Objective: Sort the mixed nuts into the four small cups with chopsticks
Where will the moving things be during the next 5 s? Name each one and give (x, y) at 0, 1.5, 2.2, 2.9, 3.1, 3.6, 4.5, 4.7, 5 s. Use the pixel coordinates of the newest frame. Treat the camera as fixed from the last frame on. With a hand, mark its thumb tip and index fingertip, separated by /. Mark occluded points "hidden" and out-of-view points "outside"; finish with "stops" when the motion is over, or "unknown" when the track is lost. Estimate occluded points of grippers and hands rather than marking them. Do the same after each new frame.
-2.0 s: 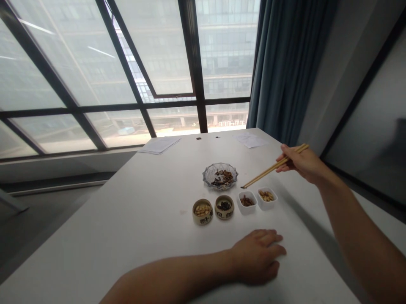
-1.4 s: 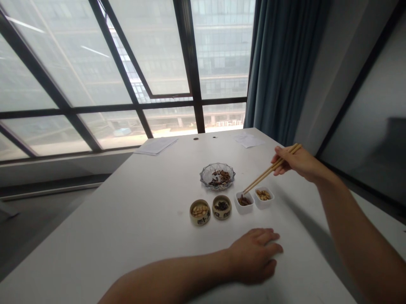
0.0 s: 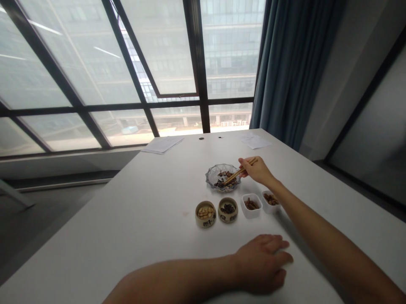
pair of wooden chopsticks: (241, 171) (280, 180) (279, 176) (251, 164) (243, 169) (239, 173) stops
right hand: (237, 159)/(240, 170) (273, 159)/(278, 177) (274, 157)/(276, 172) (249, 151)/(248, 163) (241, 155)/(242, 167) (237, 159)/(238, 170) (238, 161)/(238, 171) stops

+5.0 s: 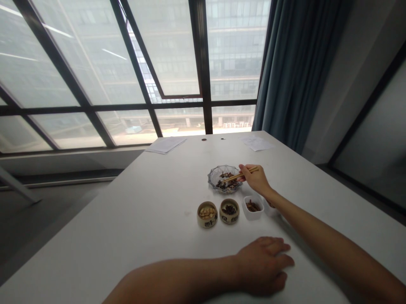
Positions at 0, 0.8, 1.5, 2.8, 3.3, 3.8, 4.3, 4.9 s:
pair of wooden chopsticks: (241, 175) (256, 182) (258, 169) (244, 176) (253, 168) (261, 181) stops
right hand: (238, 165)/(239, 174) (256, 162)/(255, 177) (258, 157)/(258, 166) (241, 169)/(243, 176) (254, 157)/(255, 165) (263, 168)/(262, 176) stops

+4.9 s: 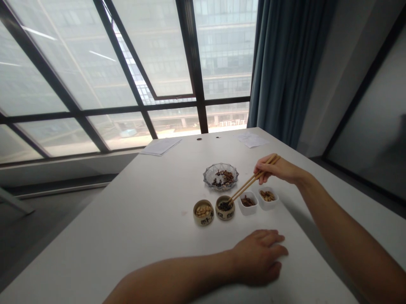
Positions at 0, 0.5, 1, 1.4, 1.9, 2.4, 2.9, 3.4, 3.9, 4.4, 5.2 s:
pair of wooden chopsticks: (254, 179) (253, 177) (245, 165) (236, 168) (235, 168) (238, 169) (238, 169) (239, 166) (251, 168) (250, 183) (252, 181)
right hand: (255, 166)/(255, 174) (256, 164)/(255, 172) (245, 157)/(246, 163) (233, 165)/(234, 170) (232, 164)/(232, 171) (233, 163)/(235, 170) (234, 161)/(235, 170) (237, 154)/(237, 166) (257, 148)/(252, 164) (246, 164)/(251, 180) (249, 171)/(251, 179)

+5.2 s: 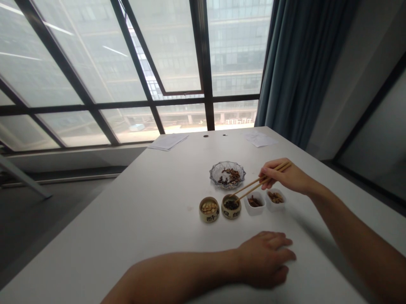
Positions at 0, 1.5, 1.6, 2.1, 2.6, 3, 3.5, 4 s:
pair of wooden chopsticks: (261, 181) (263, 160) (261, 160) (251, 161) (254, 163) (254, 165) (262, 161) (261, 164)
right hand: (259, 171)/(260, 179) (263, 149)/(263, 158) (259, 147)/(260, 156) (244, 152)/(249, 159) (250, 151)/(252, 161) (249, 154)/(251, 164) (262, 146)/(261, 157) (254, 150)/(257, 162)

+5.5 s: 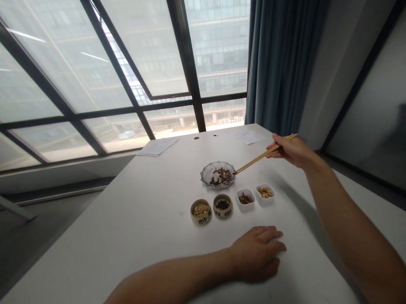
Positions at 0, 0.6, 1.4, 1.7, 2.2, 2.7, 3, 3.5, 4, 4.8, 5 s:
pair of wooden chopsticks: (266, 154) (268, 162) (252, 154) (243, 158) (233, 151) (230, 148) (230, 147) (236, 149) (237, 154) (235, 158) (235, 158)
left hand: (280, 265)/(286, 250) (279, 264)/(285, 250) (274, 238)/(275, 225) (229, 167)/(227, 159) (223, 163)/(222, 166) (222, 161)/(221, 158) (217, 158)/(217, 159) (220, 157)/(220, 156) (210, 154)/(211, 154) stops
right hand: (269, 134)/(268, 146) (266, 143)/(268, 155) (249, 139)/(248, 154) (236, 150)/(235, 162) (237, 141)/(234, 151) (234, 133)/(232, 145) (232, 133)/(229, 145) (239, 134)/(235, 147) (234, 146)/(235, 154) (232, 152)/(236, 161) (232, 150)/(235, 160)

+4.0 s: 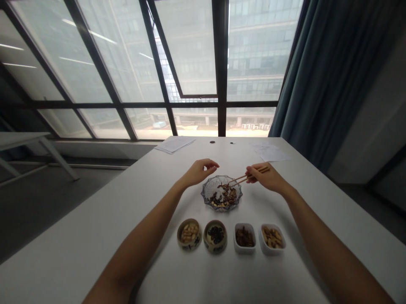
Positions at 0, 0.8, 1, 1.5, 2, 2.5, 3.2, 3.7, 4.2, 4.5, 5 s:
pair of wooden chopsticks: (247, 177) (245, 181) (245, 180) (256, 174) (275, 194) (269, 182) (248, 178) (246, 182) (246, 182) (247, 181) (254, 177)
left hand: (217, 168)/(218, 168) (216, 170)/(218, 170) (216, 170)/(218, 170) (215, 171)/(217, 170) (217, 172)/(219, 172) (217, 173)/(219, 172) (218, 175)/(221, 174) stops
right hand: (245, 167)/(246, 175) (242, 173)/(245, 183) (243, 170)/(245, 181) (256, 158)/(255, 171) (266, 172)/(274, 187) (266, 162)/(268, 177) (244, 168)/(247, 179) (240, 172)/(246, 183) (240, 173)/(245, 184) (241, 169)/(244, 182) (254, 159)/(255, 173)

